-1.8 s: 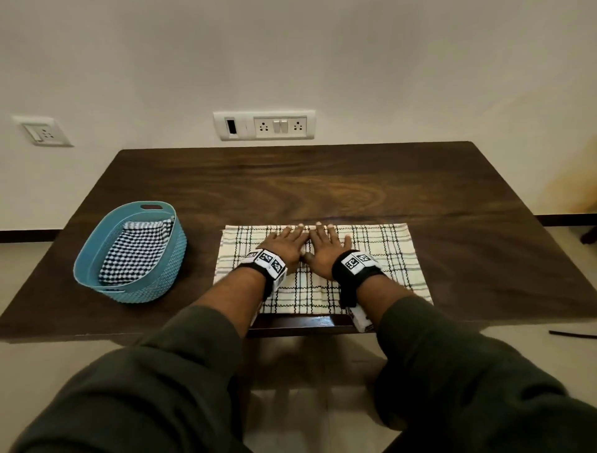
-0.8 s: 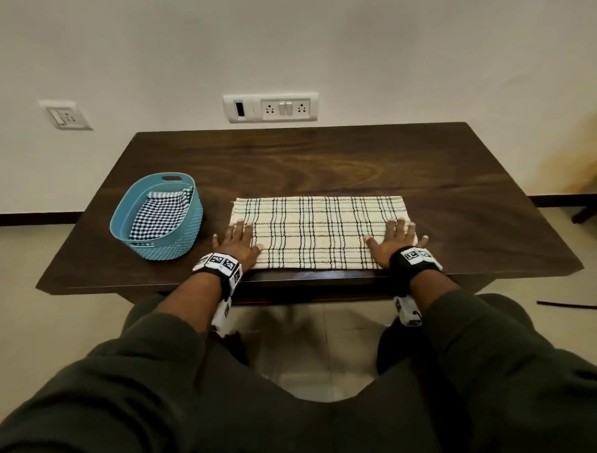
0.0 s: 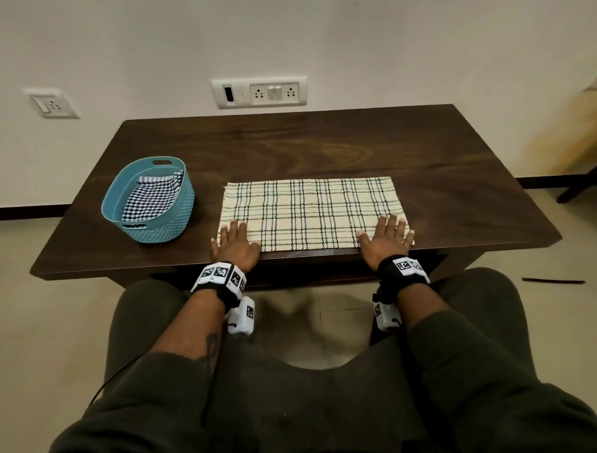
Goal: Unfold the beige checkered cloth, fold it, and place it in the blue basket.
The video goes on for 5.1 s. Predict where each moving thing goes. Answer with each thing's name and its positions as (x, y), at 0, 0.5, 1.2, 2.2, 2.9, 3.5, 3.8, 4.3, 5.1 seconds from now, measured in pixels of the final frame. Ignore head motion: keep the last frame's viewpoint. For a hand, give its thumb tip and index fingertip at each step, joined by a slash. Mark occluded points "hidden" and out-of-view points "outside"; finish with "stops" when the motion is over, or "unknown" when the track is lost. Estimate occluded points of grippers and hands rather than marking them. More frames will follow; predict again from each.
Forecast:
beige checkered cloth: (312, 214) (303, 206) (294, 185) (294, 191) (296, 213) (300, 209) stops
left hand: (256, 243)/(244, 224) (248, 212)/(242, 215) (287, 211)/(279, 224) (253, 245)/(256, 241) (250, 186)/(253, 185) (266, 172)/(267, 173) (267, 173)/(261, 166) (267, 203)/(267, 185) (286, 239)/(278, 216)
right hand: (361, 232)/(385, 218) (337, 206)/(352, 201) (300, 172)/(309, 154) (343, 232)/(339, 234) (349, 183)/(343, 181) (338, 172)/(334, 176) (338, 174)/(337, 170) (323, 203)/(342, 183) (301, 244)/(319, 217)

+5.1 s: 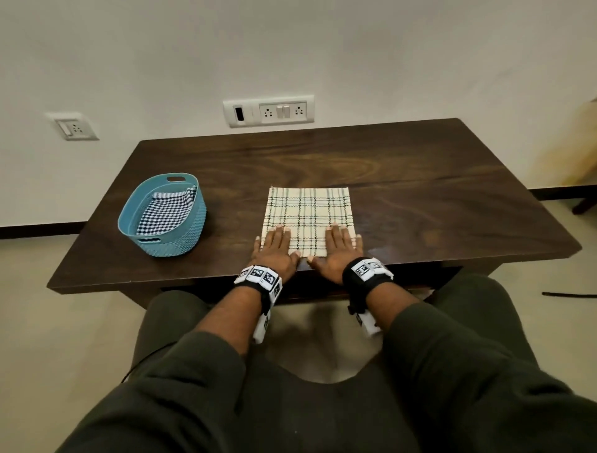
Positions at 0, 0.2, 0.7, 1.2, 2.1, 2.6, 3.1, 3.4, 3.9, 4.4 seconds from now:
beige checkered cloth: (309, 220) (308, 224) (310, 240) (312, 234) (312, 231) (311, 234) (289, 243) (287, 242) (291, 239) (297, 234)
left hand: (296, 252)/(287, 230) (300, 263)/(281, 234) (269, 251)/(267, 256) (273, 216)/(262, 221) (298, 226)/(294, 214) (298, 236)/(283, 217) (273, 259)/(289, 233) (275, 277)/(287, 242) (280, 241)/(282, 243) (283, 225)/(275, 230)
right hand: (311, 257)/(328, 229) (318, 278)/(337, 234) (355, 247)/(351, 249) (350, 222)/(354, 228) (318, 229)/(322, 211) (325, 241)/(340, 216) (319, 248)/(328, 256) (320, 271)/(297, 243) (302, 245)/(300, 240) (305, 223)/(306, 229)

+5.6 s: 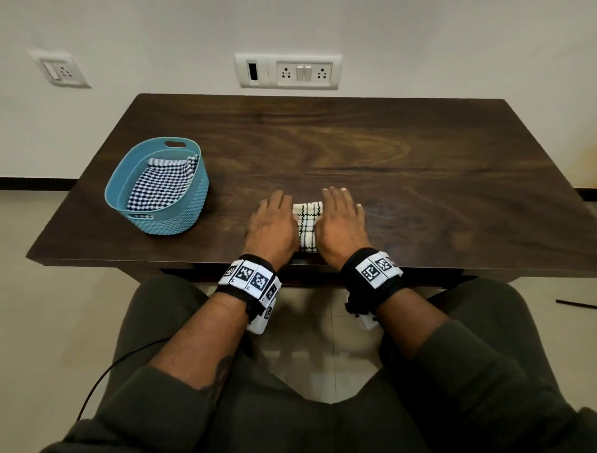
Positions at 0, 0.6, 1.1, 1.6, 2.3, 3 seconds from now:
beige checkered cloth: (308, 226) (304, 228) (316, 229) (201, 162) (162, 182) (161, 189)
left hand: (294, 217)/(290, 201) (300, 227)/(294, 199) (310, 226)/(298, 227) (190, 156)/(192, 158) (150, 173)/(131, 167) (150, 198)/(157, 178)
right hand: (319, 218)/(325, 192) (306, 233)/(316, 200) (328, 228)/(332, 230) (221, 148)/(219, 149) (178, 159)/(180, 156) (171, 198)/(174, 182)

